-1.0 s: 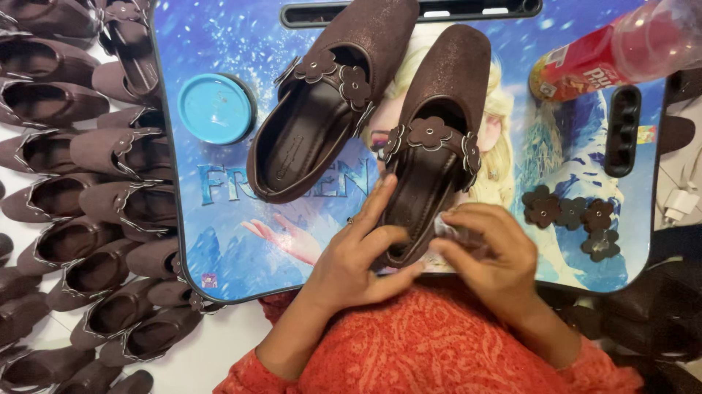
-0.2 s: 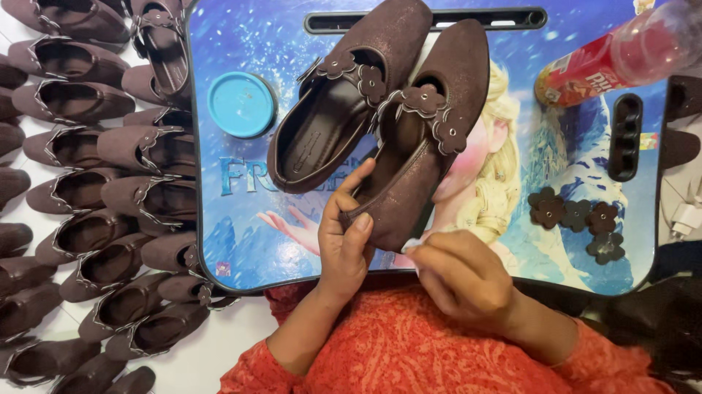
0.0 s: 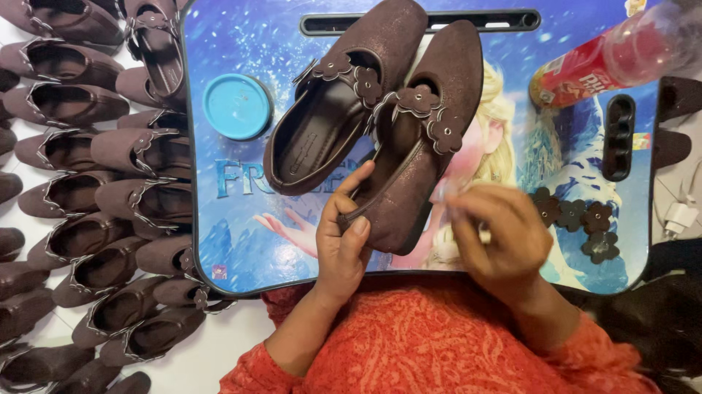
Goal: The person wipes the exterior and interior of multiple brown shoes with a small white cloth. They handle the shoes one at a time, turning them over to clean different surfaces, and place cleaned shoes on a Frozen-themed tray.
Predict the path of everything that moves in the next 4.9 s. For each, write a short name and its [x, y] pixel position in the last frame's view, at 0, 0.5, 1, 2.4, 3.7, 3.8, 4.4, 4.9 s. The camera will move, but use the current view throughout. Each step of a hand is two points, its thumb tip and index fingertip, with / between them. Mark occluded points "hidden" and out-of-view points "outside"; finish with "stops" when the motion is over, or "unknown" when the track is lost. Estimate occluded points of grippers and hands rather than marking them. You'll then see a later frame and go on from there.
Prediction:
brown shoe with flower strap: [419, 140] [436, 169] [436, 180] [405, 155] [424, 182] [418, 178] [462, 70] [472, 78]
small white cloth: [443, 194] [478, 207] [487, 187] [498, 177] [481, 156] [452, 182] [630, 136] outside
left hand: [360, 221]/[355, 225] [384, 280]/[382, 271] [412, 289]/[333, 208] [368, 235]/[345, 183] [333, 217]/[388, 225] [331, 218]/[385, 223] [427, 157]/[409, 104] [320, 191]/[294, 159]
right hand: [445, 214]/[446, 203] [476, 212]/[485, 202] [498, 188]/[497, 183] [507, 181]/[508, 175] [482, 171]/[485, 162] [464, 191]/[462, 181] [631, 153]/[660, 137] outside

